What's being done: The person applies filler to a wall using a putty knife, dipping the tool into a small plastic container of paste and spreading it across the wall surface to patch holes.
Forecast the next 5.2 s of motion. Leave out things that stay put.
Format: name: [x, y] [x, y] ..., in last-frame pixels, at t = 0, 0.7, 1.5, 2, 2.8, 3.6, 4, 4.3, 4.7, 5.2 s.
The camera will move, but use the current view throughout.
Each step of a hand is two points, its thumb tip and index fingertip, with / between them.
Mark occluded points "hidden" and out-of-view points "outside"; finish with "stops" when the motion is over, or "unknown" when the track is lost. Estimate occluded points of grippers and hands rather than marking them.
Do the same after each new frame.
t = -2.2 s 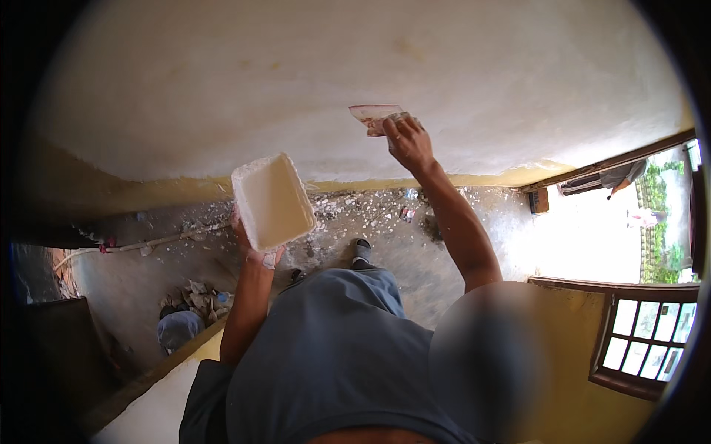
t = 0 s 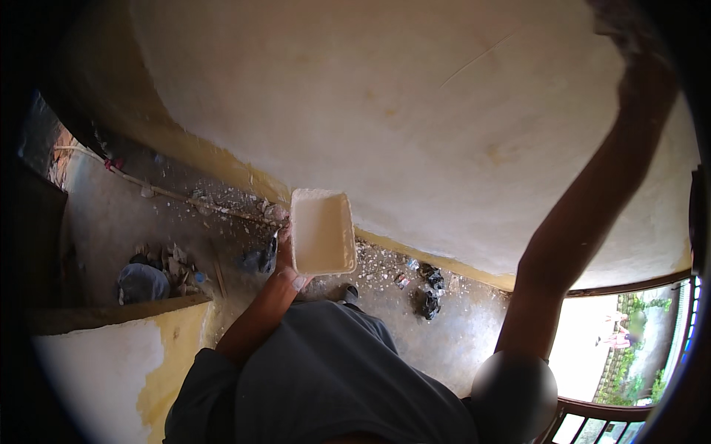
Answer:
white rectangular plastic filler tub: [322, 232] [306, 232] [317, 234] [315, 234] [318, 232] [326, 232] [320, 235] [324, 231] [339, 231] [355, 254]
wide putty knife: [617, 20] [396, 69] [342, 14] [538, 114] [502, 32] [628, 209] [405, 116] [546, 236] [410, 374] [404, 369]
left hand: [298, 216]/[326, 205] [276, 220]/[303, 205] [284, 221]/[313, 208] [284, 221]/[315, 208] [292, 216]/[322, 203] [295, 223]/[324, 207] [291, 222]/[317, 206] [296, 217]/[321, 207] [316, 210]/[340, 208] [338, 229]/[365, 233]
right hand: [589, 6]/[592, 5] [409, 85]/[429, 77] [354, 16]/[367, 10] [551, 132]/[560, 128] [524, 51]/[538, 47] [631, 218]/[634, 215] [421, 135]/[432, 131] [545, 240]/[550, 243] [414, 377]/[412, 380] [403, 372]/[407, 373]

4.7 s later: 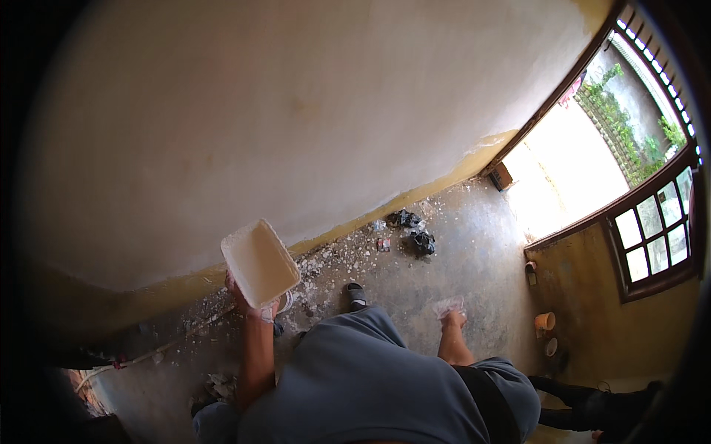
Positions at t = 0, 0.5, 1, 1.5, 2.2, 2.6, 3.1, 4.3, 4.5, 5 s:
white rectangular plastic filler tub: [260, 264] [282, 270] [293, 267] [285, 266] [280, 255] [274, 256] [230, 276] [204, 314] [215, 320] [210, 317]
wide putty knife: [449, 307] [436, 309] [319, 228] [286, 257] [293, 229] [297, 234] [246, 219] [216, 210] [200, 186] [230, 207]
left hand: [231, 266]/[246, 248] [254, 264]/[275, 249] [263, 263]/[286, 242] [254, 272]/[276, 244] [254, 257]/[266, 236] [246, 263]/[261, 234] [205, 284]/[217, 262] [182, 335]/[188, 311] [194, 344]/[199, 319] [187, 338]/[193, 313]
right hand: [454, 307]/[456, 310] [437, 312]/[442, 310] [348, 235]/[346, 227] [308, 264]/[294, 261] [317, 232]/[316, 227] [329, 238]/[326, 234] [270, 235]/[258, 233] [230, 217]/[223, 218] [212, 182]/[207, 183] [246, 199]/[242, 199]

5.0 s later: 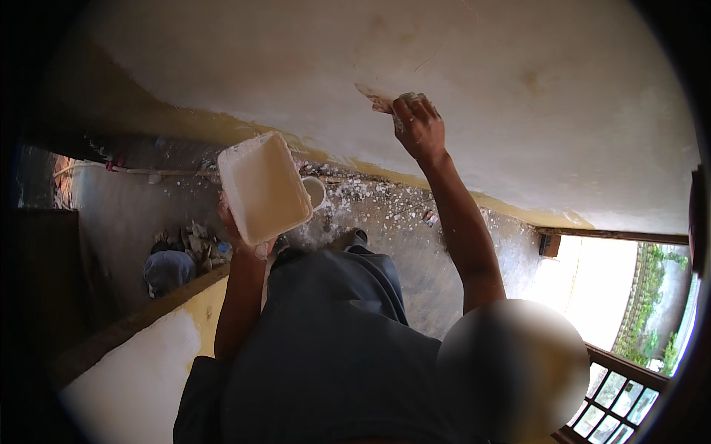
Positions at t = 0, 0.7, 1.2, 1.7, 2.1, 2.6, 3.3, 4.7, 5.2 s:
white rectangular plastic filler tub: [264, 189] [244, 179] [243, 182] [246, 184] [242, 185] [250, 178] [254, 174] [268, 170] [272, 172]
wide putty knife: [380, 99] [395, 71] [361, 11] [325, 95] [327, 58] [352, 89] [430, 74] [484, 119] [470, 97]
left hand: [221, 197]/[246, 173] [206, 175]/[235, 154] [213, 182]/[232, 162] [205, 186]/[230, 168] [205, 187]/[228, 170] [210, 178]/[235, 161] [214, 174]/[240, 154] [228, 162]/[263, 139] [231, 168]/[260, 149]
right hand: [402, 105]/[401, 103] [407, 78]/[411, 75] [393, 16]/[386, 0] [332, 106]/[327, 102] [345, 62]/[340, 59] [370, 91]/[369, 88] [444, 85]/[448, 84] [491, 130]/[496, 134] [473, 109]/[473, 106]

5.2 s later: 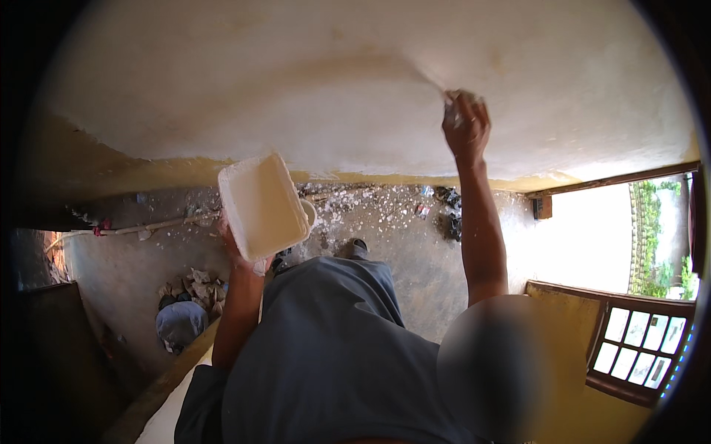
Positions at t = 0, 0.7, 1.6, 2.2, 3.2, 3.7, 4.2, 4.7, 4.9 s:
wide putty knife: [439, 89] [409, 125] [392, 79] [411, 47] outside [473, 41] [358, 9] [400, 63] [339, 150]
left hand: [223, 212]/[246, 186] [221, 207]/[243, 184] [218, 206]/[241, 181] [221, 212]/[240, 191] [218, 203]/[243, 174] [232, 198]/[257, 171] [230, 195]/[254, 171] [220, 205]/[245, 178] [225, 197]/[250, 174]
right hand: [445, 100]/[444, 98] [427, 129]/[423, 125] [405, 94]/[409, 90] [435, 50]/[438, 35] outside [492, 49]/[494, 39] [392, 15]/outside [433, 73]/[439, 67] [366, 159]/[363, 148]

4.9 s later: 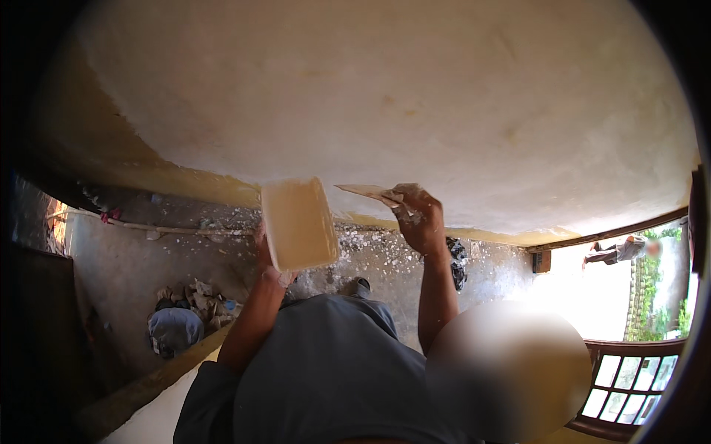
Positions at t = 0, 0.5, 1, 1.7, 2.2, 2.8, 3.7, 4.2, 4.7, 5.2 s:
white rectangular plastic filler tub: [299, 224] [333, 213] [379, 217] [378, 212] [360, 202] [335, 202] [298, 234] [283, 234] [280, 235] [262, 233]
wide putty knife: [373, 193] [400, 200] [389, 215] [400, 212] [390, 208] [453, 185] [475, 172] [514, 63] [310, 78] outside
left hand: [264, 217]/[289, 201] [305, 199]/[334, 192] [349, 191]/[390, 190] [354, 188]/[384, 187] [332, 179]/[368, 175] [301, 183]/[329, 175] [260, 228]/[288, 203] [250, 226]/[277, 202] [246, 233]/[268, 214] [227, 237]/[249, 218]
right hand: [394, 203]/[393, 194] [415, 227]/[420, 221] [399, 238]/[396, 226] [415, 241]/[421, 233] [407, 237]/[411, 231] [454, 210]/[461, 208] [472, 192]/[473, 190] [539, 87]/[540, 78] [324, 101]/[311, 91] outside

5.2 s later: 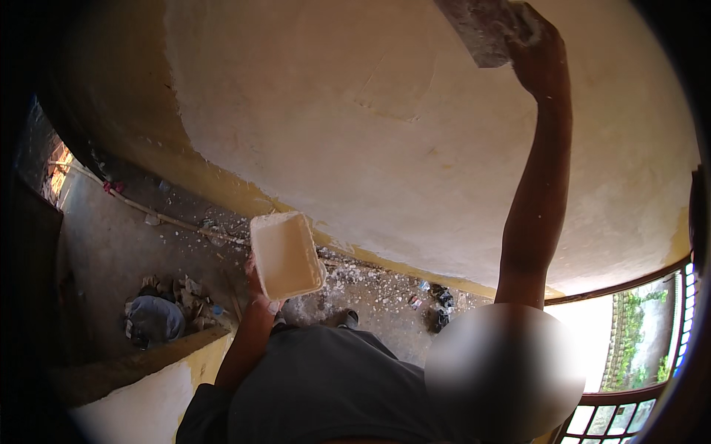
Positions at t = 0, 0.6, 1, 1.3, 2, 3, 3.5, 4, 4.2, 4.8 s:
wide putty knife: [480, 27] [369, 98] [406, 53] [345, 123] [369, 147] [419, 74] [349, 137] [364, 95] [338, 139] [335, 120]
left hand: [252, 251]/[276, 238] [248, 250]/[272, 239] [249, 255]/[270, 243] [249, 253]/[270, 242] [254, 254]/[274, 244] [255, 253]/[276, 241] [252, 252]/[273, 240] [242, 260]/[263, 248] stops
right hand: [490, 31]/[489, 10] [386, 104]/[378, 93] [421, 60]/[430, 35] [359, 131]/[356, 125] [383, 151]/[385, 146] [429, 84]/[441, 73] [362, 142]/[361, 133] [380, 99]/[387, 90] [351, 143]/[352, 136] [350, 120]/[356, 115]

